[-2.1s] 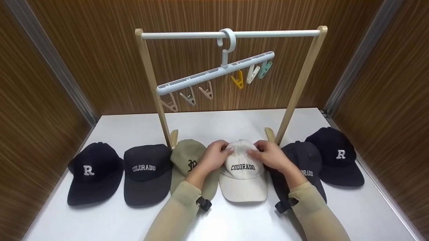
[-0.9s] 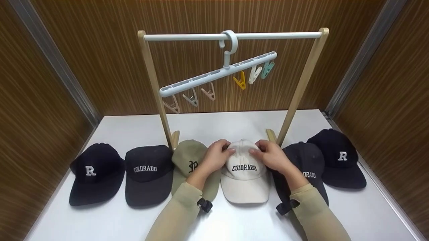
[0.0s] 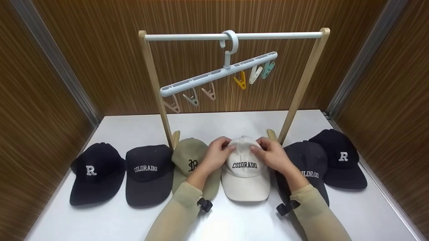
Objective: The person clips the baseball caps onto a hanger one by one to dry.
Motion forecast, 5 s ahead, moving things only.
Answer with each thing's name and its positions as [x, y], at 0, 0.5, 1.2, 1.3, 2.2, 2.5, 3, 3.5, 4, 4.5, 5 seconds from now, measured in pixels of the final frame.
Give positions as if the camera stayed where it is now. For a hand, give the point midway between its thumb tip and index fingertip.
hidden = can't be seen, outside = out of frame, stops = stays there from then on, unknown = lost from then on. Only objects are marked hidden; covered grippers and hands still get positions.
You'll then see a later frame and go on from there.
white COLORADO baseball cap: [245, 167] [246, 166] [246, 163] [246, 163] [248, 161] stops
left hand: [238, 143] [239, 141] [239, 139] [239, 138] [240, 137] [240, 136] [242, 134] [242, 133] stops
right hand: [255, 147] [256, 145] [256, 143] [256, 142] [257, 140] [257, 140] [260, 138] [261, 138] [262, 135] stops

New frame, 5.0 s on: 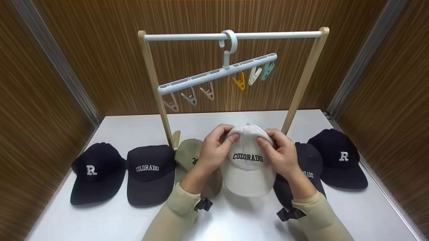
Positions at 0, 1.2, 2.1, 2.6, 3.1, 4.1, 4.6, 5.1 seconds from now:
white COLORADO baseball cap: [248, 160] [249, 162] [250, 165] [251, 168] [251, 170] [250, 161] [249, 155] [248, 147]
left hand: [242, 132] [243, 134] [245, 137] [246, 140] [246, 141] [243, 132] [242, 125] [241, 117]
right hand: [262, 137] [264, 138] [267, 141] [269, 144] [270, 146] [267, 136] [265, 128] [264, 121]

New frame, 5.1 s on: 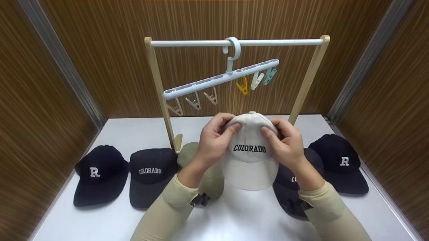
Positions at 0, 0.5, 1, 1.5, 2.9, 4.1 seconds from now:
white COLORADO baseball cap: [250, 151] [248, 146] [250, 141] [247, 140] [245, 143] [241, 145]
left hand: [243, 122] [241, 117] [243, 113] [239, 112] [240, 116] [238, 119]
right hand: [265, 126] [264, 122] [268, 115] [271, 106] [279, 67] [268, 70]

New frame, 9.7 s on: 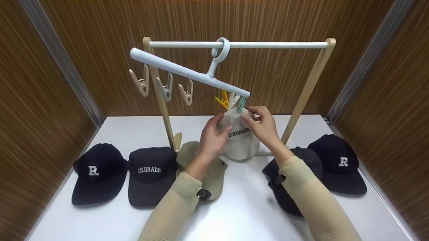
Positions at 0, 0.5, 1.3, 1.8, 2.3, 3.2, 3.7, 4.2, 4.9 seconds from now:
left hand: [230, 119] [230, 123] [236, 130] [242, 134] [246, 138] [250, 142] [253, 146] [258, 147] [270, 150]
right hand: [248, 111] [251, 114] [259, 122] [267, 129] [274, 136] [288, 140] [291, 140] [296, 139] [298, 141]

